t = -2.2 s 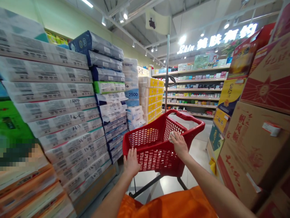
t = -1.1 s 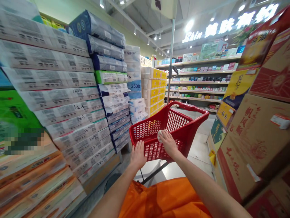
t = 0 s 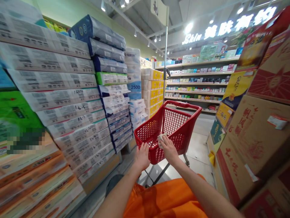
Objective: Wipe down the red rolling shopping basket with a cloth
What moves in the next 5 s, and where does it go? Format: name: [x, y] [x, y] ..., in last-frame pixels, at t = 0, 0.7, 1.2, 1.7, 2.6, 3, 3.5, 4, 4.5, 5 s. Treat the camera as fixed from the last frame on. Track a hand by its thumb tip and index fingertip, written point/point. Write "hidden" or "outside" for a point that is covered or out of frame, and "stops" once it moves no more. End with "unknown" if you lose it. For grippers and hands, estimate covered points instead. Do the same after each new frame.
red rolling shopping basket: [166, 131] [167, 131] [164, 131] [160, 131] [159, 131] [159, 131] [159, 130] [158, 131] [158, 131] [156, 131]
small beige cloth: [161, 139] [170, 147] [171, 146] [173, 144] [169, 144] [169, 144] [166, 148] [164, 148] [161, 149] [154, 147]
left hand: [148, 159]/[148, 145] [153, 157]/[155, 143] [153, 158]/[156, 143] [151, 161]/[154, 145] [148, 159]/[149, 144] [148, 159]/[150, 144] [165, 150]/[166, 144] unknown
right hand: [166, 146]/[160, 139] [173, 154]/[168, 147] [174, 151]/[169, 143] [173, 150]/[169, 143] [169, 152]/[165, 143] [171, 151]/[166, 143] [172, 155]/[171, 142] [170, 155]/[166, 142] [170, 155]/[167, 142] [169, 157]/[166, 144]

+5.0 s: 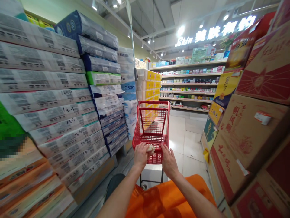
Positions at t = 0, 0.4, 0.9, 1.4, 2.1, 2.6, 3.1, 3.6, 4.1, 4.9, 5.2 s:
red rolling shopping basket: [152, 132] [151, 132] [151, 133] [151, 133] [151, 132] [152, 132] [155, 132] [162, 137] [157, 137] [146, 139] [147, 139]
small beige cloth: [150, 148] [142, 149] [142, 149] [144, 150] [156, 150] [146, 149] [159, 151] [174, 153] [159, 141] [140, 137] [129, 130]
left hand: [148, 151]/[151, 146] [143, 151]/[145, 145] [142, 150]/[145, 146] [144, 151]/[146, 146] [156, 155]/[157, 147] [145, 149]/[147, 146] [157, 153]/[156, 151] [174, 153]/[174, 151] [155, 140]/[157, 138] [137, 135]/[138, 134] [127, 127]/[128, 126]
right hand: [166, 157]/[162, 144] [165, 155]/[162, 142] [166, 154]/[165, 141] [165, 156]/[163, 143] [166, 156]/[162, 144] [167, 157]/[163, 144] [179, 155]/[170, 146] [196, 151]/[190, 143] [186, 155]/[184, 147] [172, 150]/[171, 140] [173, 151]/[172, 141]

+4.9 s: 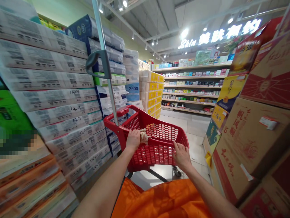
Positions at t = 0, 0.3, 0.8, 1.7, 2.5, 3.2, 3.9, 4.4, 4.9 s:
red rolling shopping basket: [150, 139] [150, 140] [150, 140] [152, 140] [153, 136] [151, 136] [155, 138] stops
small beige cloth: [144, 137] [133, 130] [131, 130] [137, 132] [153, 135] [182, 146] [191, 134] [168, 135] [155, 132]
left hand: [140, 135]/[141, 134] [131, 127]/[133, 126] [131, 131]/[133, 128] [137, 131]/[139, 129] [152, 137]/[152, 128] [134, 134]/[136, 127] [143, 141]/[145, 129] [145, 141]/[144, 129] [138, 137]/[138, 127]
right hand: [175, 151]/[174, 142] [176, 152]/[175, 142] [177, 153]/[175, 143] [183, 154]/[180, 143] [152, 143]/[151, 134] [186, 145]/[182, 140] [194, 134]/[193, 130] [169, 138]/[169, 133] [159, 136]/[156, 131]

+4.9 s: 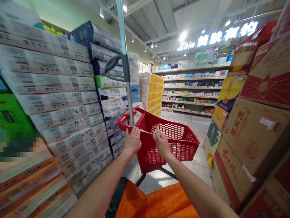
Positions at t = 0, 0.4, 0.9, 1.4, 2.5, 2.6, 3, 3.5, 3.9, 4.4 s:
small beige cloth: [156, 133] [143, 129] [157, 133] [170, 137] [178, 139] [179, 138] [181, 138] [173, 137] [168, 137] [159, 135]
left hand: [139, 139]/[139, 128] [130, 138]/[131, 126] [133, 138]/[134, 127] [141, 140]/[143, 129] [142, 143]/[145, 131] [142, 143]/[144, 131] [143, 143]/[144, 131] stops
right hand: [160, 138]/[157, 133] [143, 134]/[142, 128] [157, 138]/[154, 133] [173, 141]/[170, 136] [177, 138]/[175, 133] unknown

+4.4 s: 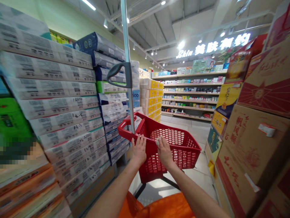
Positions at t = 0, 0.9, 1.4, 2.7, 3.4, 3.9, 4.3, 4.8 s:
small beige cloth: [158, 141] [150, 138] [133, 141] [170, 153] [189, 155] [180, 166] [185, 157] [191, 148]
left hand: [144, 150]/[145, 137] [127, 141]/[128, 130] [123, 157]/[124, 143] [157, 162]/[159, 149] [169, 165]/[170, 152] [177, 154]/[179, 155] [178, 157]/[178, 154] [156, 158]/[157, 146]
right hand: [161, 145]/[160, 138] [151, 139]/[151, 133] [138, 153]/[131, 150] [175, 160]/[168, 155] [197, 157]/[191, 149] [184, 164]/[180, 154] [190, 159]/[188, 149] [193, 155]/[191, 146]

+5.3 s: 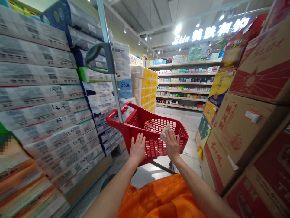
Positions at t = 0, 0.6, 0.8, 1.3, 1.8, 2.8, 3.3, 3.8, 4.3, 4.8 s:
red rolling shopping basket: [150, 133] [149, 136] [149, 134] [149, 136] [148, 136] [153, 137] [152, 137] [154, 137] [156, 137] [158, 136]
small beige cloth: [164, 134] [153, 145] [143, 136] [126, 131] [124, 131] [156, 132] [168, 134] [159, 133] [143, 127] [144, 91]
left hand: [143, 149]/[145, 138] [135, 152]/[137, 139] [129, 151]/[132, 139] [121, 153]/[122, 140] [114, 147]/[116, 134] [123, 136]/[125, 124] [122, 136]/[124, 123] [125, 136]/[126, 124] [134, 136]/[136, 125] [132, 133]/[133, 121]
right hand: [170, 144]/[165, 135] [154, 151]/[148, 144] [150, 144]/[144, 136] [131, 140]/[126, 133] [127, 135]/[121, 129] [161, 137]/[157, 130] [173, 137]/[168, 130] [163, 137]/[159, 129] [145, 131]/[143, 124] [147, 97]/[143, 89]

